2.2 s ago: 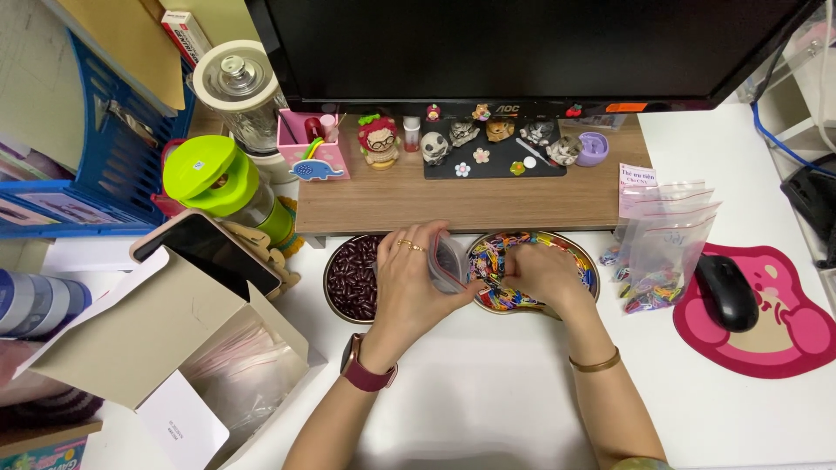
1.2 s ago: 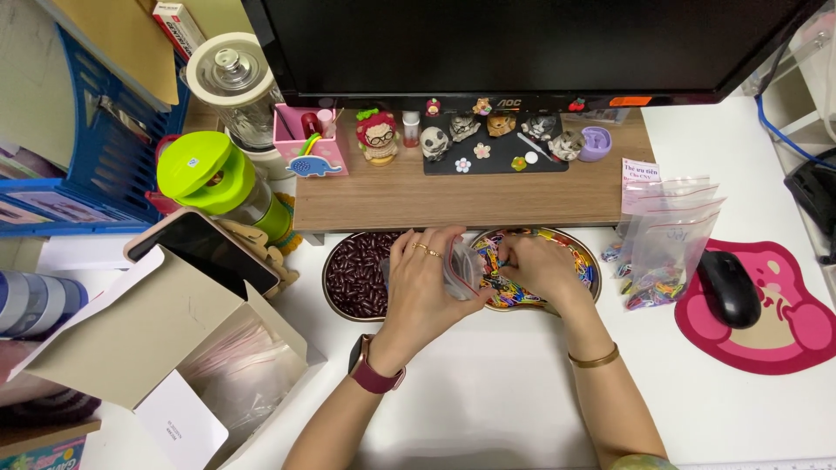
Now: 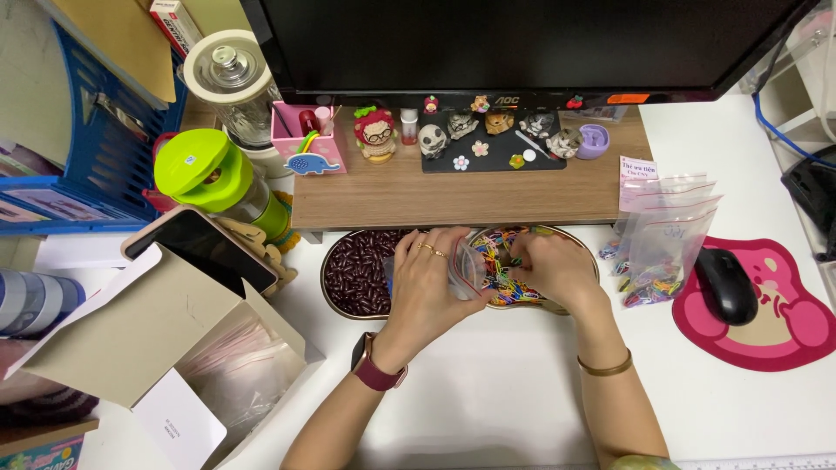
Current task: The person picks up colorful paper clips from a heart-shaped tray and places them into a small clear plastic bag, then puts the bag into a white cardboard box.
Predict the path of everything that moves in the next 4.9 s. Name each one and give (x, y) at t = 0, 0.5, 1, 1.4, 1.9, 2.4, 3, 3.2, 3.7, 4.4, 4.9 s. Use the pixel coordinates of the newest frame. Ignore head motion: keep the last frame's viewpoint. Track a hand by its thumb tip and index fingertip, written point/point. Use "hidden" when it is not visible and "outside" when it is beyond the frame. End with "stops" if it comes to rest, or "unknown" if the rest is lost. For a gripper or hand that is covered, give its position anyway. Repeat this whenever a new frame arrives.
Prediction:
right hand: (516, 274)/(516, 262) (519, 262)/(515, 259) (512, 277)/(515, 263) (505, 275)/(509, 269) (503, 257)/(501, 251) (501, 271)/(504, 257) (499, 257)/(497, 248) (485, 263)/(478, 255) (492, 269)/(495, 261) (489, 261)/(481, 256) (508, 261)/(511, 266)

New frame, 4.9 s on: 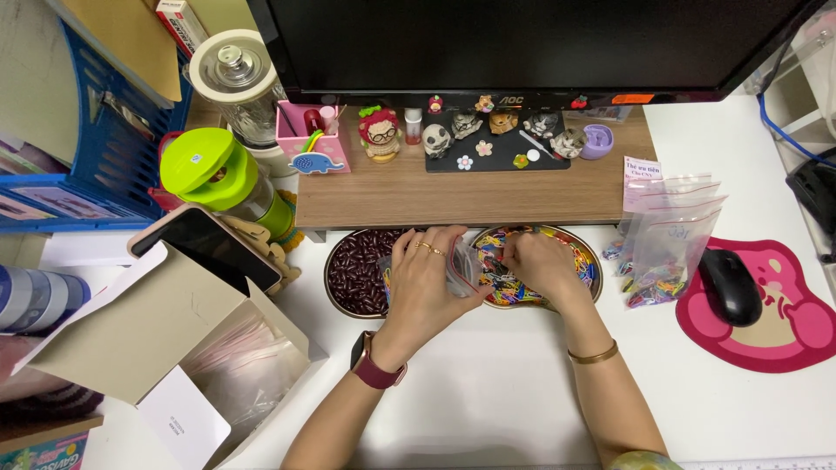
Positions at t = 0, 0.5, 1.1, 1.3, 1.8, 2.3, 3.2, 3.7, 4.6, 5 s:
orange paper clip: hidden hidden hidden hidden hidden hidden (518, 264) (467, 264) hidden hidden
right hand: (511, 260)/(514, 265) (502, 255)/(497, 244) (516, 257)/(515, 256) (496, 250)/(495, 239) (519, 277)/(529, 267) (497, 256)/(496, 244) (526, 266)/(532, 268) (483, 269)/(473, 265) (515, 275)/(523, 277) (521, 267)/(522, 269)

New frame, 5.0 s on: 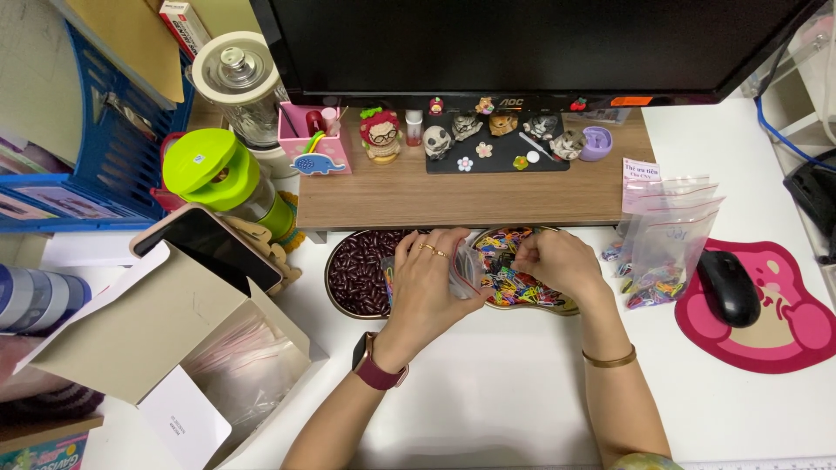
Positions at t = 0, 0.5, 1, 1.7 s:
right hand: (522, 268)/(523, 270) (495, 260)/(490, 256) (507, 251)/(502, 247) (514, 273)/(514, 274)

